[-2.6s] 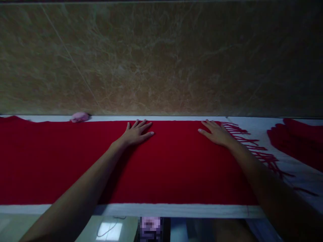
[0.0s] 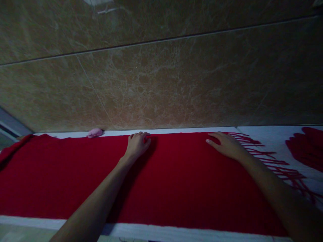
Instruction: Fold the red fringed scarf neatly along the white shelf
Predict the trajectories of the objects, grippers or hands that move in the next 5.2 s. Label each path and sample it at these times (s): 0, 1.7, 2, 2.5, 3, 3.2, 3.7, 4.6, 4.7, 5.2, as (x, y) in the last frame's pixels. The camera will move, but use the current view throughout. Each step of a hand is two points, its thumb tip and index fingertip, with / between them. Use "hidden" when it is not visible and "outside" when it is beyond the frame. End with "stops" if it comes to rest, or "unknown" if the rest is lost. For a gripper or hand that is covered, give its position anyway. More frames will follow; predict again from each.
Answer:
left hand: (148, 140)/(150, 136) (158, 143)/(154, 137) stops
right hand: (207, 140)/(208, 135) (207, 141)/(208, 135) (202, 141)/(208, 135) (201, 143)/(209, 135) unknown

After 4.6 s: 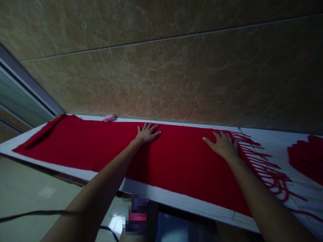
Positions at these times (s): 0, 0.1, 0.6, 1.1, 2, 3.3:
right hand: (204, 137)/(213, 132) (204, 137)/(213, 132) (209, 134)/(215, 128) (208, 136)/(210, 131) (207, 136)/(209, 132) (207, 135)/(206, 131)

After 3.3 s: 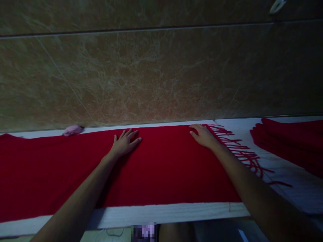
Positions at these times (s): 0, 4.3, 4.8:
red fringed scarf: (124, 169) (116, 159) (118, 160)
right hand: (190, 131)/(188, 127) (247, 163)/(238, 161) (251, 171)/(240, 168)

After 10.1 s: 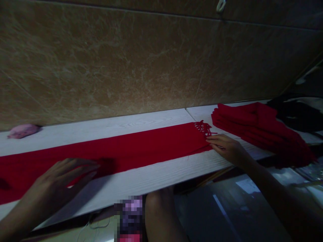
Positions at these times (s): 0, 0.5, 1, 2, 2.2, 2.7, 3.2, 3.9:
red fringed scarf: (91, 158) (107, 157) (124, 152) (128, 151) (129, 150) (131, 151) (106, 156) (114, 158)
left hand: (96, 174)/(106, 168) (185, 159)/(187, 153) (204, 150)/(203, 142) (204, 152)/(203, 151) (204, 152)/(203, 152) (206, 153)/(205, 153) (149, 150)/(149, 137) (97, 152)/(98, 148)
right hand: (212, 143)/(204, 142) (212, 143)/(204, 145) (213, 141)/(206, 142) (216, 147)/(212, 149) (217, 147)/(212, 149) (204, 121)/(196, 119) (180, 137)/(178, 128) (183, 140)/(179, 130)

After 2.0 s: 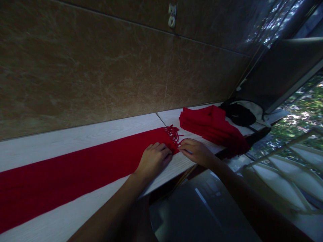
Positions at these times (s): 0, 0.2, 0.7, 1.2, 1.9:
red fringed scarf: (78, 172) (80, 171) (80, 172) (38, 187) (56, 185)
left hand: (171, 156)/(170, 155) (170, 157)/(170, 156) (171, 157)/(171, 157) (110, 164)/(113, 149) (24, 184)/(33, 175)
right hand: (180, 150)/(178, 152) (181, 150)/(178, 152) (167, 126)/(160, 125) (147, 144)/(146, 135) (151, 146)/(149, 136)

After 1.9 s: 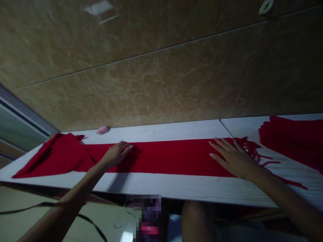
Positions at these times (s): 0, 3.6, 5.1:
red fringed scarf: (144, 157) (128, 157) (120, 157)
left hand: (134, 150)/(135, 147) (85, 165)/(95, 159) (68, 152)/(74, 151)

